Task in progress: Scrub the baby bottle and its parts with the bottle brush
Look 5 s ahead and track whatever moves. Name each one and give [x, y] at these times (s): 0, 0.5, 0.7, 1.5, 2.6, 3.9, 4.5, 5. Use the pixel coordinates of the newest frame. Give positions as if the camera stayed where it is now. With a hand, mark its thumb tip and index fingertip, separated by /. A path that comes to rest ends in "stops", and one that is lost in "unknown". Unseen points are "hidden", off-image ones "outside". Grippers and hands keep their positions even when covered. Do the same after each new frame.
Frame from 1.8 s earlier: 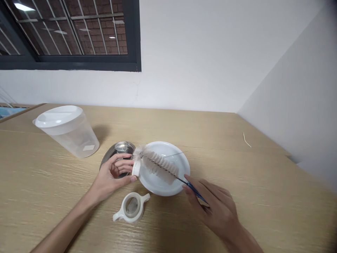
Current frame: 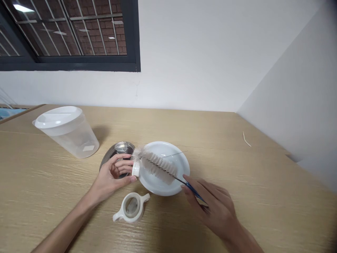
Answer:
white bottle collar ring: [136, 169] [136, 169] [136, 169] [128, 165] [132, 165] [131, 166] [126, 166] [126, 166]
bottle brush with blue handle: [167, 173] [168, 172] [168, 173] [168, 169] [171, 167] [175, 163] [167, 171] [171, 168]
left hand: [135, 178]/[131, 157] [135, 179]/[131, 158] [135, 179]/[131, 157] [133, 173]/[129, 158] [134, 174]/[126, 154] [133, 178]/[121, 156] [130, 175]/[120, 157] [129, 174]/[123, 157]

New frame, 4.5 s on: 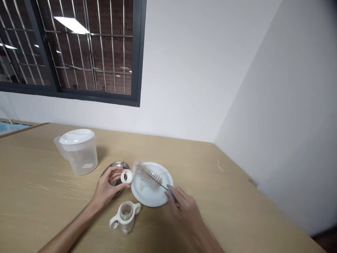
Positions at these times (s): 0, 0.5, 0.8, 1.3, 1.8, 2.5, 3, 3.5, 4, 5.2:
left hand: [129, 184]/[122, 170] [127, 185]/[124, 170] [128, 183]/[124, 170] [129, 184]/[128, 171] [129, 183]/[129, 170] [130, 183]/[126, 173] [130, 184]/[125, 174] [131, 185]/[127, 173] [126, 175]/[128, 170] [127, 178]/[128, 171]

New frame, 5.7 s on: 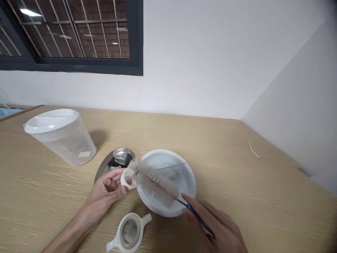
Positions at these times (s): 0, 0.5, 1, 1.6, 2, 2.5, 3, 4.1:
bottle brush with blue handle: [165, 192] [166, 189] [170, 186] [175, 182] [175, 181] [171, 190] [173, 183] [168, 186]
left hand: [129, 185]/[133, 171] [129, 185]/[135, 171] [130, 186]/[135, 170] [133, 187]/[135, 170] [131, 184]/[131, 168] [129, 183]/[133, 168] [125, 176]/[133, 180] [119, 170]/[127, 187]

